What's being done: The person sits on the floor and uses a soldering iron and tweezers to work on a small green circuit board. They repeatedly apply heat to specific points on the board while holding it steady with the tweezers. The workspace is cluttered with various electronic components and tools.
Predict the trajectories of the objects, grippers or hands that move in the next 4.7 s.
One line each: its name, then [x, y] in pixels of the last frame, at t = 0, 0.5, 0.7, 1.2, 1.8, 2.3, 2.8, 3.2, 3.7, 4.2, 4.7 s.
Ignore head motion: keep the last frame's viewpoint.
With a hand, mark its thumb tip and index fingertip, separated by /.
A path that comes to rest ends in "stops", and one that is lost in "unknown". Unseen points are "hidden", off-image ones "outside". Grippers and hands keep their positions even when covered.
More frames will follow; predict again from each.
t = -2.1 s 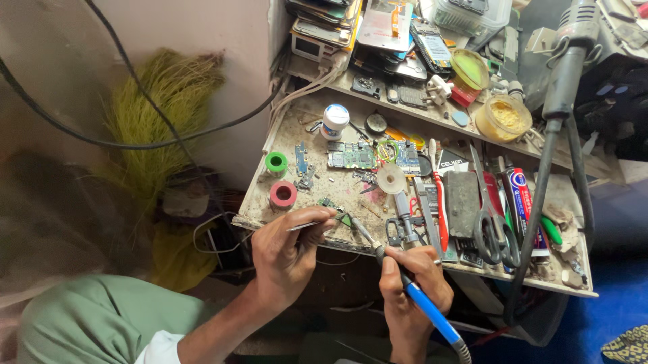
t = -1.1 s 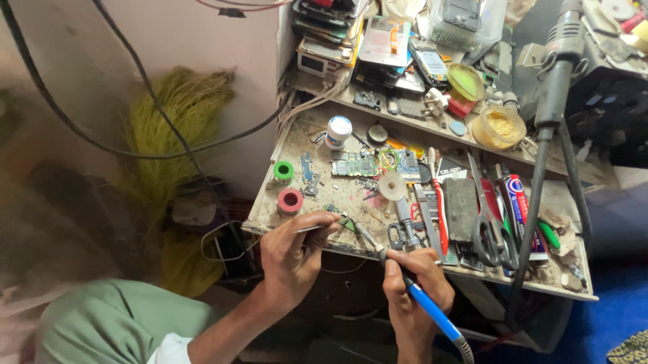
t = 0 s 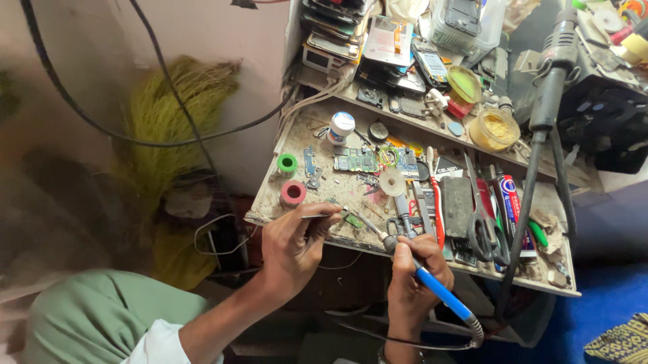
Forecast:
blue-handled soldering iron: [418, 272] [427, 257] [429, 258] [433, 258] [431, 259] [431, 260] [429, 261] [424, 260] [400, 264] [381, 239] [417, 246]
metal tweezers: [322, 214] [327, 205] [333, 206] [338, 205] [338, 205] [337, 204] [337, 205] [327, 201] [322, 200] [319, 208] [353, 195]
small narrow green circuit board: [348, 216] [362, 206] [362, 206] [362, 206] [366, 204] [366, 205] [365, 205] [361, 205] [357, 211] [357, 211] [377, 210]
left hand: [335, 218]/[331, 207] [340, 211]/[340, 197] [347, 210]/[348, 198] [351, 209]/[353, 199] [347, 209]/[351, 198] [349, 208]/[350, 198] [348, 207]/[350, 200] [340, 206]/[340, 197] [335, 205]/[336, 191] [334, 213]/[336, 200] [358, 203]/[366, 193]
right hand: [402, 246]/[405, 246] [412, 233]/[412, 231] [414, 234]/[414, 232] [419, 234]/[419, 232] [415, 238]/[417, 240] [417, 238]/[418, 242] [414, 238]/[416, 240] [410, 239]/[412, 240] [370, 248]/[386, 228] [362, 229]/[373, 214] [396, 224]/[408, 220]

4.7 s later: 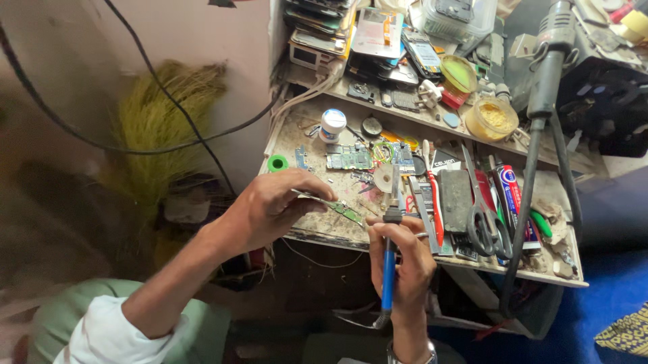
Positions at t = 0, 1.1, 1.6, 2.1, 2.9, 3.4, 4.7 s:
blue-handled soldering iron: [390, 251] [396, 243] [397, 243] [397, 243] [378, 275] [356, 252] [372, 285]
metal tweezers: [315, 198] [315, 196] [314, 195] [318, 191] [312, 199] [309, 200] [308, 210]
left hand: [322, 207]/[329, 195] [321, 204]/[327, 198] [322, 203]/[327, 195] [322, 200]/[329, 192] [317, 206]/[327, 199] [304, 208]/[322, 198] [294, 219]/[319, 205]
right hand: [368, 227]/[379, 222] [377, 224]/[390, 221] [377, 225]/[390, 222] [377, 224]/[390, 220] [358, 256]/[372, 239] [334, 242]/[361, 218] [360, 265]/[365, 252]

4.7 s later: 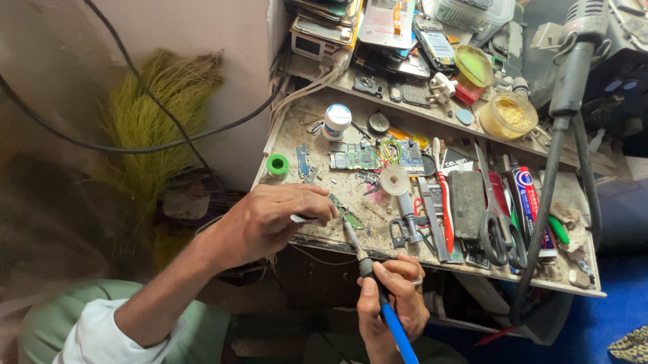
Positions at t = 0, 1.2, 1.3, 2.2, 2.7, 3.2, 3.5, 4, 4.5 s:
right hand: [369, 279]/[376, 265] [352, 269]/[374, 248] [360, 272]/[384, 252] [371, 278]/[375, 259] stops

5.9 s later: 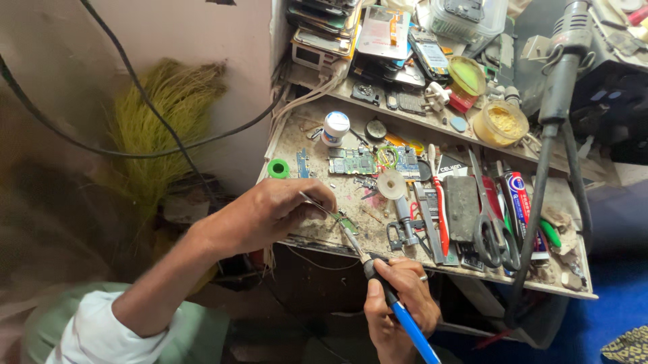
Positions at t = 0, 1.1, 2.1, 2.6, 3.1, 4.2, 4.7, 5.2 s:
metal tweezers: [319, 205] [320, 189] stops
left hand: [318, 215]/[327, 203] [322, 201]/[331, 193] [320, 203]/[332, 194] [323, 203]/[332, 194] [320, 205]/[331, 196] stops

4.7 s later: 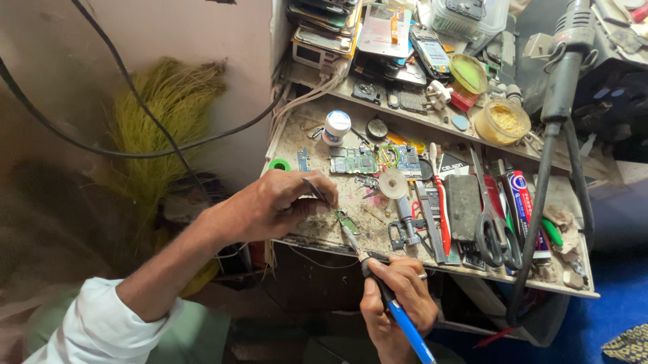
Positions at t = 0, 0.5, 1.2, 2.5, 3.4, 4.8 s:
blue-handled soldering iron: [390, 300] [392, 300] [397, 299] [386, 231] [404, 239] [409, 246]
metal tweezers: [319, 193] [320, 192] [319, 191] [217, 208] [219, 207] [237, 230]
small narrow green circuit board: [346, 221] [347, 221] [345, 218] [350, 206] stops
left hand: [322, 209]/[332, 197] [323, 208]/[332, 198] [323, 206]/[333, 193] [233, 213]/[227, 199] [237, 224]/[236, 203] [259, 237]/[247, 218]
right hand: [371, 282]/[374, 261] [373, 281]/[377, 262] [376, 279]/[382, 261] [367, 213]/[376, 204] [396, 226]/[398, 213] [392, 246]/[408, 237]

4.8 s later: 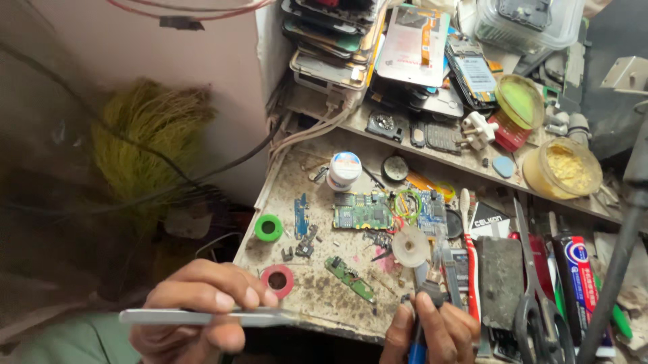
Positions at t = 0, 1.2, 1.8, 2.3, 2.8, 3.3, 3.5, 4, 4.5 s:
blue-handled soldering iron: [425, 308] [426, 294] [437, 351] [382, 362] [416, 343] [429, 363] [370, 350] outside [401, 341]
metal tweezers: [208, 317] [255, 264] [177, 270] [192, 262] [188, 271] [187, 271] [189, 274] [178, 321] [304, 265]
left hand: [235, 326]/[222, 298] [269, 268]/[260, 252] [193, 273]/[183, 263] [203, 263]/[193, 254] [197, 274]/[190, 261] [197, 274]/[190, 261] [201, 276]/[194, 263] [186, 330]/[178, 303] [332, 268]/[315, 259]
right hand: [404, 304]/[425, 300] [413, 281]/[427, 268] [432, 334]/[435, 303] outside/[393, 337] [439, 356]/[421, 326] outside/[441, 355] [367, 359]/[374, 339] outside [383, 315]/[394, 308]

